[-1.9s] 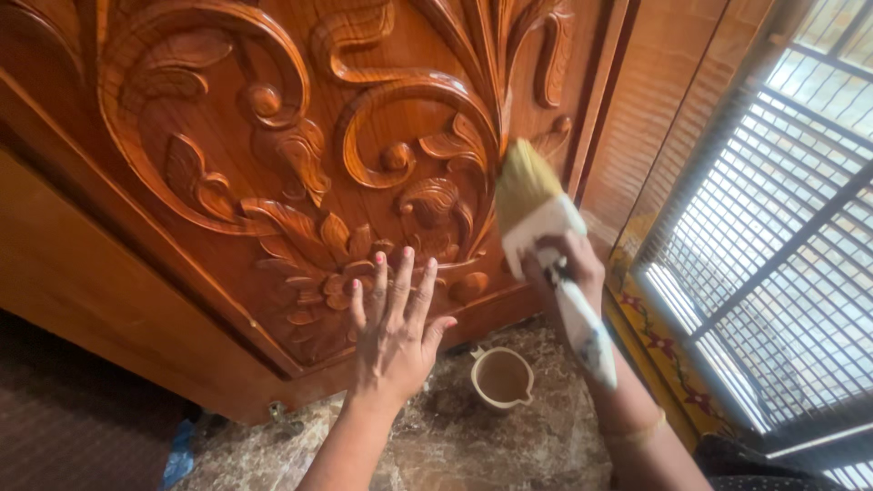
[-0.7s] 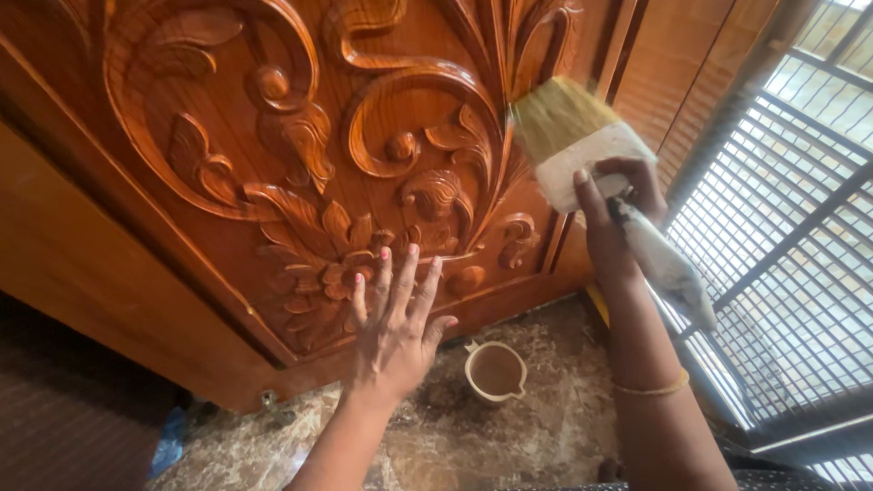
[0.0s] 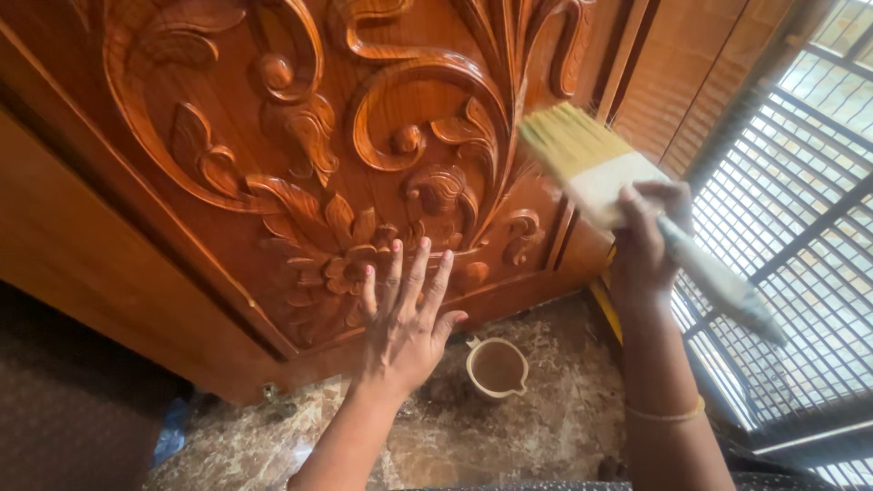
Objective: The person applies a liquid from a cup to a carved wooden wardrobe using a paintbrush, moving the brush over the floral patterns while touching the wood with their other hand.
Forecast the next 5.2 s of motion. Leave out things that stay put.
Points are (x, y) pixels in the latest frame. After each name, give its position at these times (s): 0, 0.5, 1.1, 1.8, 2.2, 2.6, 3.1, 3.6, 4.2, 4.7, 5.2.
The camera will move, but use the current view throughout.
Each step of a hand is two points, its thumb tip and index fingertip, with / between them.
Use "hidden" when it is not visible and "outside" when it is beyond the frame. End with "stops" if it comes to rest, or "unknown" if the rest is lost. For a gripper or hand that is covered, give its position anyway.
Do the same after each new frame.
wide white-handled paintbrush: (628, 195) (641, 159) (685, 142) (683, 173) (647, 187) (625, 217) (614, 232) (625, 231) (640, 210) (519, 283) (640, 219)
right hand: (632, 193)/(636, 194) (654, 142)/(653, 147) (658, 122)/(681, 130) (655, 171)/(676, 167) (627, 176)/(644, 175) (625, 212)/(631, 212) (613, 231)/(626, 229) (603, 235)/(622, 228) (603, 212)/(621, 208) (517, 301)/(522, 283) (623, 220)/(639, 220)

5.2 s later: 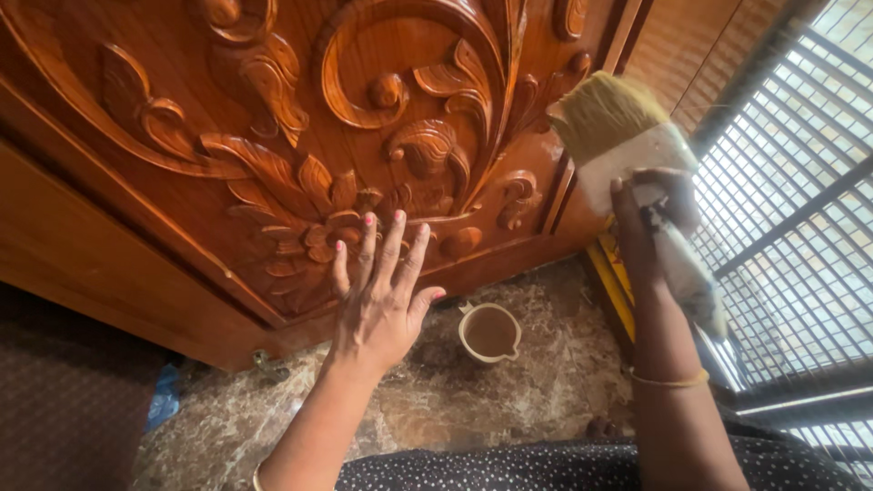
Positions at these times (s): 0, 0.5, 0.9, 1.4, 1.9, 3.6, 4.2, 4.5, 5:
wide white-handled paintbrush: (640, 180) (668, 161) (572, 256) (656, 167) (600, 218) (586, 187) (531, 231) (502, 187) (501, 220)
left hand: (443, 291)/(424, 228) (444, 298)/(427, 234) (448, 296)/(432, 230) (444, 296)/(427, 233) (445, 299)/(431, 235) (418, 298)/(394, 233) (405, 297)/(375, 234) (401, 298)/(371, 238) (399, 298)/(366, 238)
right hand: (621, 181)/(639, 181) (660, 162)/(672, 159) (577, 253)/(584, 252) (653, 172)/(669, 167) (581, 221)/(592, 217) (593, 198)/(579, 182) (506, 239)/(519, 224) (482, 224)/(501, 207) (477, 245)/(492, 234)

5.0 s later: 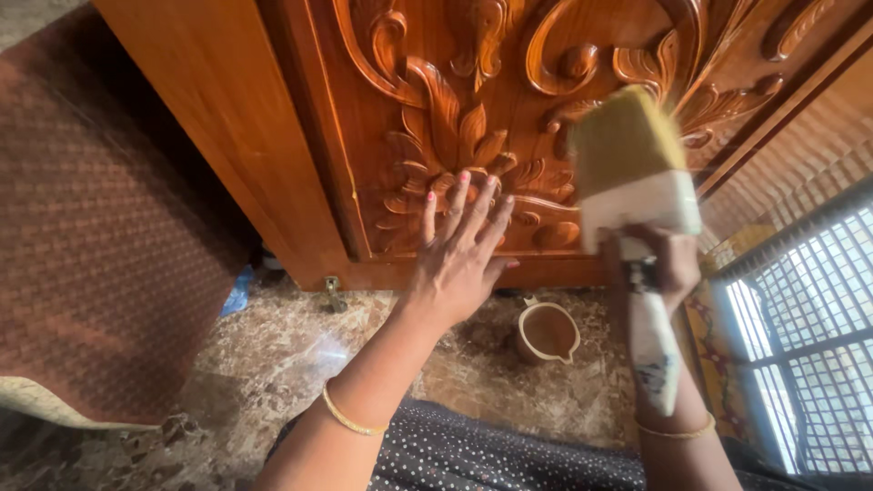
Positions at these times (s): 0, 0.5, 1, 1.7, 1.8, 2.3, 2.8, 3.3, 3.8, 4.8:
wide white-handled paintbrush: (638, 224) (609, 239) (606, 245) (523, 256) (506, 253) (467, 241) (477, 208) (494, 233) (509, 247) (514, 253)
left hand: (513, 263)/(507, 198) (507, 265)/(498, 201) (543, 283)/(518, 237) (535, 346)/(528, 259) (516, 343)/(505, 253) (465, 302)/(443, 216) (494, 260)/(471, 199) (510, 290)/(489, 235) (509, 309)/(495, 243) (502, 317)/(499, 251)
right hand: (604, 240)/(624, 234) (584, 248)/(603, 245) (573, 260)/(591, 252) (507, 279)/(495, 243) (504, 293)/(477, 240) (574, 254)/(596, 188) (629, 242)/(667, 180) (611, 238)/(647, 190) (613, 243)/(644, 199) (602, 251)/(628, 212)

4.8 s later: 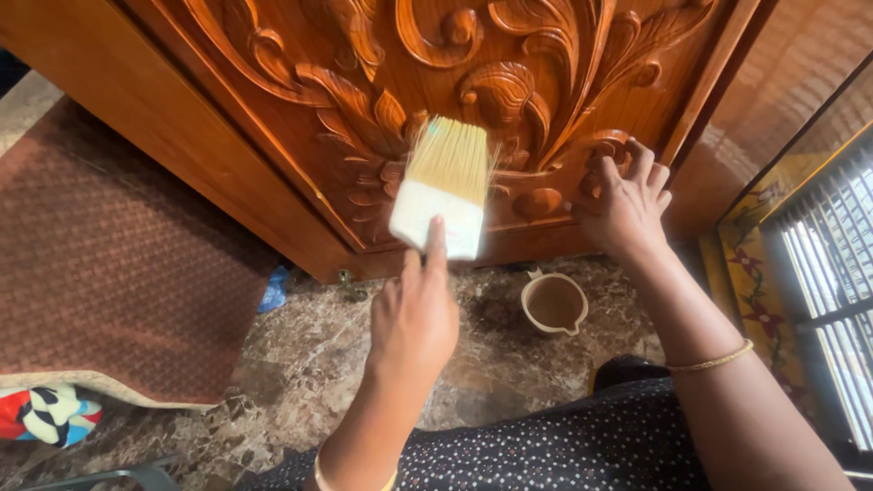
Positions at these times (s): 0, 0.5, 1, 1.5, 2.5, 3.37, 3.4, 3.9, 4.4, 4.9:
wide white-handled paintbrush: (436, 225) (453, 220) (470, 221) (490, 225) (508, 254) (546, 229) (541, 225) (535, 236) (503, 244) (406, 255)
left hand: (432, 289)/(420, 226) (445, 283)/(439, 220) (466, 276)/(463, 214) (479, 275)/(480, 219) (493, 294)/(505, 246) (544, 260)/(544, 245) (542, 257)/(541, 240) (530, 276)/(525, 234) (500, 287)/(503, 255) (421, 304)/(410, 255)
right hand: (568, 210)/(591, 162) (565, 212)/(581, 164) (564, 210)/(581, 159) (566, 209)/(583, 159) (574, 205)/(591, 154) (608, 187)/(623, 141) (607, 187)/(623, 141) (597, 202)/(626, 149) (601, 195)/(630, 147) (597, 199)/(622, 152)

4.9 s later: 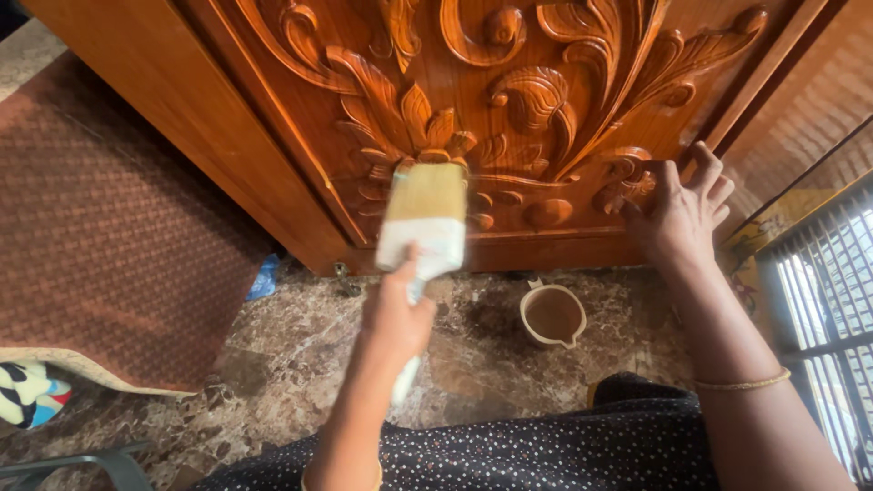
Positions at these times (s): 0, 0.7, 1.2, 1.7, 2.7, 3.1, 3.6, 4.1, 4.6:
wide white-handled paintbrush: (420, 252) (486, 230) (448, 248) (466, 226) (441, 233) (431, 247) (411, 222) (397, 211) (348, 201)
left hand: (434, 305)/(423, 253) (480, 262)/(483, 216) (447, 299)/(441, 244) (469, 269)/(465, 230) (455, 275)/(436, 223) (447, 276)/(443, 220) (425, 273)/(396, 218) (410, 264)/(384, 207) (380, 251)/(341, 196)
right hand: (619, 210)/(649, 164) (614, 208)/(651, 163) (617, 208)/(647, 156) (616, 206)/(653, 158) (603, 206)/(630, 156) (602, 202)/(630, 156) (597, 210)/(612, 161) (541, 233)/(537, 187) (546, 226)/(548, 179)

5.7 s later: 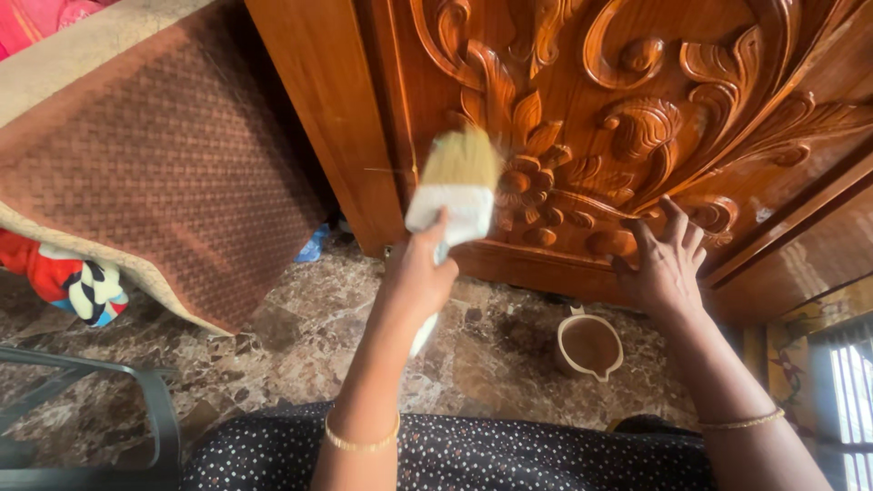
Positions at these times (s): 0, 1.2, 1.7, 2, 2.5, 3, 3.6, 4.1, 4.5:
wide white-handled paintbrush: (449, 220) (398, 213) (420, 217) (446, 217) (432, 242) (518, 260) (509, 231) (529, 255) (474, 252)
left hand: (446, 259)/(437, 202) (412, 256)/(392, 202) (432, 265)/(416, 216) (445, 266)/(435, 214) (432, 280)/(425, 238) (505, 303)/(506, 250) (496, 274)/(501, 247) (522, 290)/(524, 273) (479, 282)/(470, 235)
right hand: (613, 265)/(626, 220) (614, 271)/(623, 225) (610, 265)/(621, 223) (612, 267)/(621, 223) (610, 266)/(620, 223) (608, 270)/(623, 225) (617, 276)/(632, 233) (615, 277)/(633, 234) (583, 264)/(592, 226)

